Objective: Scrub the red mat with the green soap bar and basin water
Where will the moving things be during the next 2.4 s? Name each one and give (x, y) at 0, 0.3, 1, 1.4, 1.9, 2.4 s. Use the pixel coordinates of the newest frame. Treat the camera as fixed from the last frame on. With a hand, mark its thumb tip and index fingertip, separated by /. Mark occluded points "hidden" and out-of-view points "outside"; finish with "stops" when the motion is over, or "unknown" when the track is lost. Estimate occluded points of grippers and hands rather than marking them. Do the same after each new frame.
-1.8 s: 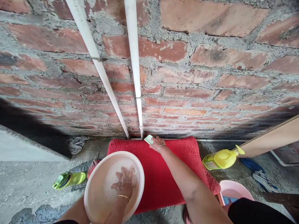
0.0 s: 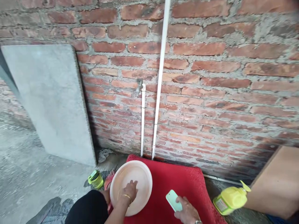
green soap bar: (174, 200) (177, 207) (161, 188) (182, 192) (188, 195) (187, 189)
left hand: (135, 193)/(137, 185) (142, 196)/(143, 190) (139, 203)/(140, 189) (138, 196)/(140, 187) (138, 197)/(140, 191) (139, 194)/(143, 193)
right hand: (179, 217)/(174, 206) (182, 223)/(178, 213) (162, 199)/(163, 192) (185, 202)/(184, 195) (189, 205)/(190, 199) (186, 200)/(187, 195)

